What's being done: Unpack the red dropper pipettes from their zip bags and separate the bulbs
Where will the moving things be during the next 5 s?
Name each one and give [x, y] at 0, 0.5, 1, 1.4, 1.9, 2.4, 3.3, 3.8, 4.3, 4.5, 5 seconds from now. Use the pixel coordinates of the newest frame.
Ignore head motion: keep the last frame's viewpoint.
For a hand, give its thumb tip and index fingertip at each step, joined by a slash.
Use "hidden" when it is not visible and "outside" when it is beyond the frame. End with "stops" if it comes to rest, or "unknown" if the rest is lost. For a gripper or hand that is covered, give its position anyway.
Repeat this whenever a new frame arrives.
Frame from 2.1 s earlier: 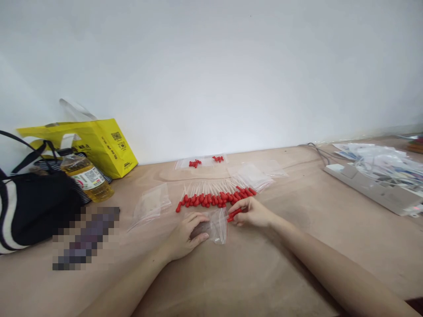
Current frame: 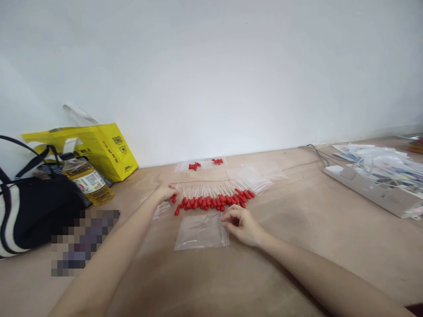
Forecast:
clear zip bag: [202, 232] [202, 232] [211, 231] [204, 219] [138, 218] [149, 208] [146, 208] [146, 208] hidden hidden hidden
clear zip bag: [251, 179] [251, 179] [251, 179] [251, 179] [251, 179] [251, 179] [250, 179] [215, 184] [151, 195] [152, 205] [147, 206]
left hand: [184, 193]/[178, 194] [185, 201]/[177, 199] [212, 241]/[214, 222] [194, 221]/[178, 208] [143, 199]/[139, 202] [162, 202]/[160, 198] [155, 209]/[158, 210] [203, 204]/[205, 200] [146, 198]/[139, 188] [151, 201]/[148, 192] [165, 212]/[168, 208]
right hand: [226, 224]/[222, 225] [226, 222]/[223, 221] [225, 229]/[221, 213] [226, 214]/[228, 202] [222, 222]/[223, 212] [223, 225]/[222, 216] [262, 187]/[258, 186] [235, 208]/[225, 204] [231, 220]/[221, 216] [230, 222]/[220, 219] [231, 213]/[231, 212]

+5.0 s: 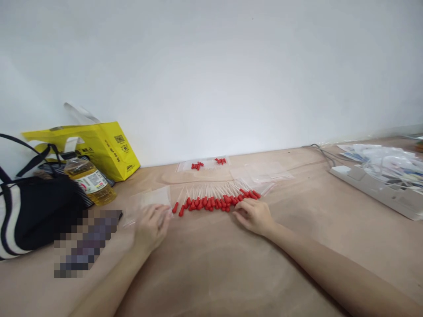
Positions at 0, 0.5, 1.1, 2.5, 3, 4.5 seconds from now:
red-bulb dropper pipette: hidden hidden [219, 209] [215, 221] [197, 217] hidden
left hand: [169, 213]/[172, 209] [221, 237]/[227, 224] [218, 215]/[217, 216] [209, 219]/[211, 224] [195, 219]/[200, 213] [213, 210]/[218, 198]
right hand: [237, 213]/[236, 212] [225, 199]/[229, 201] [228, 216]/[225, 210] [227, 220]/[228, 222] [231, 220]/[223, 214] [225, 213]/[224, 195]

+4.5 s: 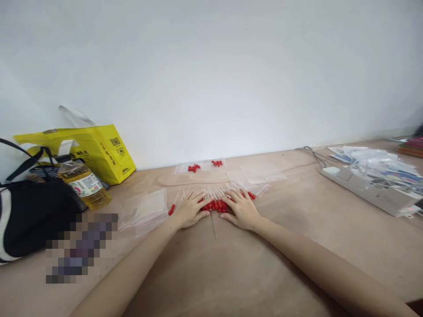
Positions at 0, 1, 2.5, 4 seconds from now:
red-bulb dropper pipette: hidden [204, 208] [201, 223] [190, 235]
left hand: [209, 212]/[214, 200] [203, 213]/[204, 207] [203, 224]/[206, 225] [192, 210]/[193, 207]
right hand: [221, 215]/[220, 197] [226, 216]/[220, 205] [227, 222]/[224, 224] [227, 221]/[221, 222]

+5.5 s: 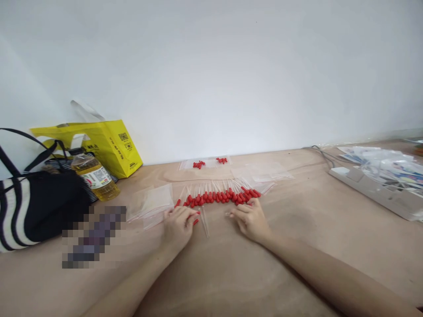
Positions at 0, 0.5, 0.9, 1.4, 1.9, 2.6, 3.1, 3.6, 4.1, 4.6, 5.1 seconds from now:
red-bulb dropper pipette: hidden hidden hidden hidden [198, 199] [217, 214] [224, 218] [223, 220] [222, 220] [188, 211] [181, 216]
left hand: [199, 215]/[201, 220] [193, 230]/[194, 229] [187, 219]/[190, 221] [190, 223]/[196, 217] [205, 203]/[197, 204] [207, 215]/[207, 215] [221, 218]/[221, 217] [219, 220]/[217, 221] [214, 220]/[217, 221] [181, 214]/[183, 212] [184, 219]/[179, 221]
right hand: [231, 215]/[229, 217] [225, 218]/[215, 216] [206, 226]/[203, 225] [217, 226]/[213, 224] [229, 225]/[226, 227] [229, 215]/[224, 203] [229, 217]/[226, 217] [227, 220]/[225, 221] [227, 220]/[226, 221] [230, 214]/[229, 213] [216, 220]/[207, 219]

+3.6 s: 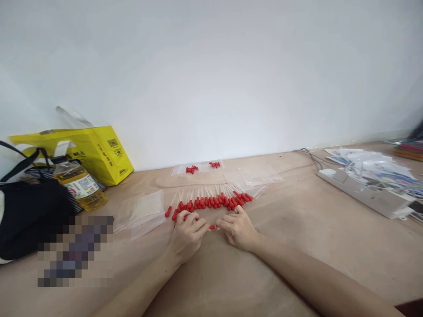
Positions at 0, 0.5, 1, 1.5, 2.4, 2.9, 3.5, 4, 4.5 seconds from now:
red-bulb dropper pipette: [213, 227] [213, 227] [178, 219] [171, 224] [169, 227] stops
red-bulb dropper pipette: hidden hidden hidden hidden [210, 202] [212, 202] [208, 222] [211, 223] [188, 219]
left hand: [210, 227]/[209, 228] [205, 227]/[208, 228] [172, 222]/[174, 220] [175, 227]/[170, 229] [214, 208]/[214, 203] [213, 204]/[213, 204] [196, 231]/[207, 230] [209, 223]/[212, 222] [188, 219]/[190, 218]
right hand: [219, 226]/[217, 227] [219, 226]/[217, 227] [222, 220]/[221, 219] [208, 227]/[199, 226] [234, 217]/[226, 214] [234, 217]/[226, 215] [218, 220]/[210, 217] [219, 222]/[219, 224] [227, 216]/[225, 216]

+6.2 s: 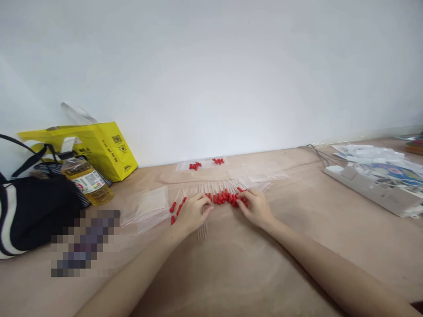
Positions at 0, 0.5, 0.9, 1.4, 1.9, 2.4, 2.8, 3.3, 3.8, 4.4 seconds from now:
red-bulb dropper pipette: hidden [230, 198] [226, 198] [214, 221] [215, 228] [215, 229] [193, 221] [179, 225] stops
left hand: [211, 207]/[211, 208] [235, 205]/[238, 204] [233, 200]/[237, 197] [208, 227]/[211, 224] [212, 229]/[213, 230] [210, 228]/[212, 232] [194, 222]/[197, 220] [183, 228]/[175, 231] [181, 223]/[171, 227] [176, 219]/[171, 224]
right hand: [240, 201]/[238, 200] [238, 207]/[240, 197] [238, 204]/[240, 197] [224, 219]/[220, 214] [223, 228]/[219, 225] [223, 228]/[221, 227] [232, 220]/[226, 215] [218, 223]/[206, 215] [213, 219]/[206, 216] [236, 200]/[242, 200]

